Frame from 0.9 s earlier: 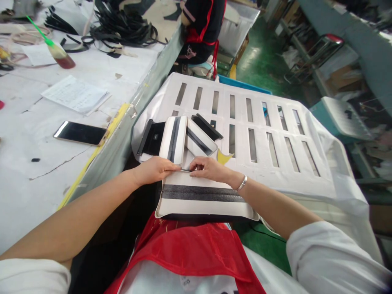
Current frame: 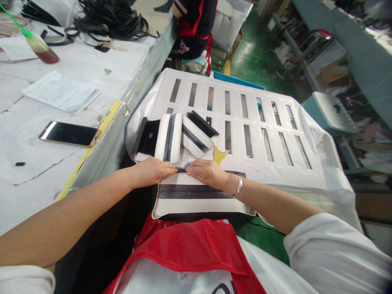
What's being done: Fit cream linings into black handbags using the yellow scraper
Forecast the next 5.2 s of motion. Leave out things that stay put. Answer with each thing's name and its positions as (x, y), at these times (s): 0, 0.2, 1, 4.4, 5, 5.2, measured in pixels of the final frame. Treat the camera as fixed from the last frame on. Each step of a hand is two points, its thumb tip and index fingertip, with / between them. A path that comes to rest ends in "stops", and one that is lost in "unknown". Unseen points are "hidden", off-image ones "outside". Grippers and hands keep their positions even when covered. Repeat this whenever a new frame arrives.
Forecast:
black handbag with cream striped lining: (201, 194) (201, 194) (202, 196) (208, 200) (203, 197) (201, 196)
yellow scraper: (219, 156) (219, 156) (219, 156) hidden (251, 193) (245, 185)
left hand: (164, 173)/(177, 174) (165, 176)/(177, 173) (177, 182)/(181, 175) (227, 164)/(219, 157) (254, 163)/(247, 176) (252, 162)/(242, 169)
right hand: (189, 174)/(186, 174) (188, 177)/(186, 174) (199, 175)/(197, 171) unknown

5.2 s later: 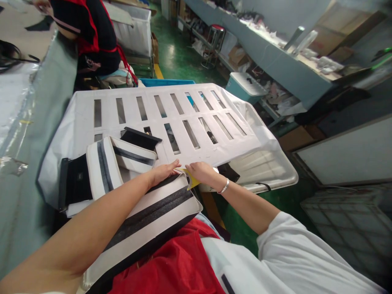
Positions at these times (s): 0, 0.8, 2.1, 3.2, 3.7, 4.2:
black handbag with cream striped lining: (145, 219) (141, 226) (145, 229) (147, 225) (145, 224) (140, 223)
yellow scraper: (194, 179) (194, 174) (195, 175) (202, 188) (203, 189) (207, 159)
left hand: (181, 159)/(182, 167) (178, 171)/(179, 178) (180, 177)/(178, 189) (186, 182)/(187, 179) (186, 182)/(186, 180) (182, 176)/(184, 177)
right hand: (186, 167)/(192, 172) (177, 169)/(183, 171) (178, 173)/(184, 175) (183, 178)/(192, 183) (184, 179)/(194, 185) (204, 136)/(201, 159)

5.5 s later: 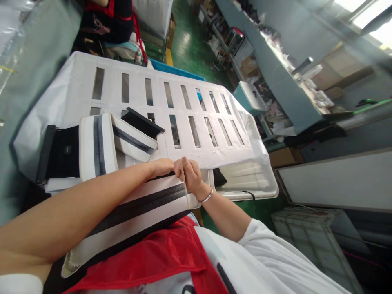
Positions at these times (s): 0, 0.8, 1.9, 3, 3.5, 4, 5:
black handbag with cream striped lining: (134, 212) (135, 215) (133, 215) (139, 213) (137, 213) (143, 211) (142, 212)
yellow scraper: (184, 173) (199, 168) hidden (195, 149) (197, 159) (196, 177) (204, 159)
left hand: (182, 174)/(182, 177) (180, 173)/(184, 173) (184, 173)/(183, 174) (184, 178)/(182, 177) (181, 178)/(183, 177) (185, 174)/(181, 175) (184, 174)/(183, 168)
right hand: (186, 155)/(180, 175) (206, 145)/(196, 162) unknown

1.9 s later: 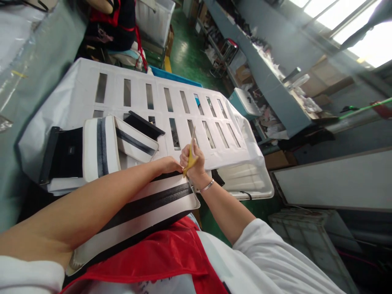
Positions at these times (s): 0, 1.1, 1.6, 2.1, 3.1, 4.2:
black handbag with cream striped lining: (138, 210) (145, 206) (144, 207) (149, 205) (147, 207) (138, 208)
yellow scraper: hidden (198, 148) (199, 156) (199, 172) (206, 157) (210, 209)
left hand: (186, 170)/(185, 172) (186, 175)/(184, 174) (184, 175)/(186, 175) (188, 172)/(183, 172) (187, 172)/(185, 166) (189, 208)/(195, 185)

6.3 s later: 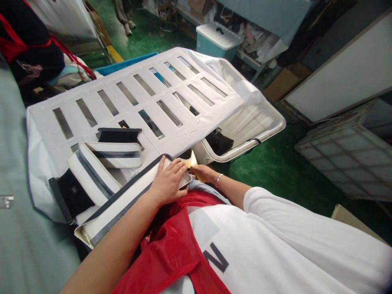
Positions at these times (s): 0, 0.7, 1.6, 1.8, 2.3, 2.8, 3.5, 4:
yellow scraper: (194, 165) (201, 178) (199, 177) (199, 177) (197, 176) (197, 179) stops
left hand: (187, 187)/(189, 168) (185, 188)/(182, 161) stops
right hand: (195, 167)/(193, 169) (200, 181)/(207, 182) (198, 180)/(206, 181) (197, 179)/(205, 181) (196, 178)/(205, 181) (194, 181)/(203, 185) (194, 182)/(205, 186) (191, 182)/(202, 188)

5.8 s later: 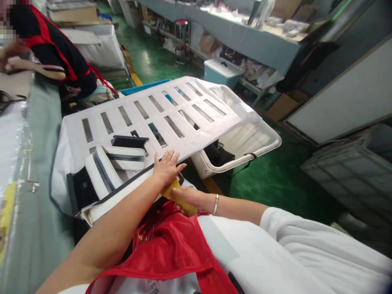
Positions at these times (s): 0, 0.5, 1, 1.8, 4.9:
black handbag with cream striped lining: (126, 198) (129, 206) (131, 202) (134, 202) hidden
yellow scraper: (178, 196) (183, 143) (164, 148) (109, 183) (90, 194)
left hand: (180, 162)/(176, 153) (161, 178)/(163, 167) (151, 180)/(155, 169) (71, 221)/(98, 205) unknown
right hand: (171, 189)/(174, 203) (173, 147)/(177, 150) (154, 152)/(160, 158) (93, 185)/(109, 181) (72, 220)/(92, 205)

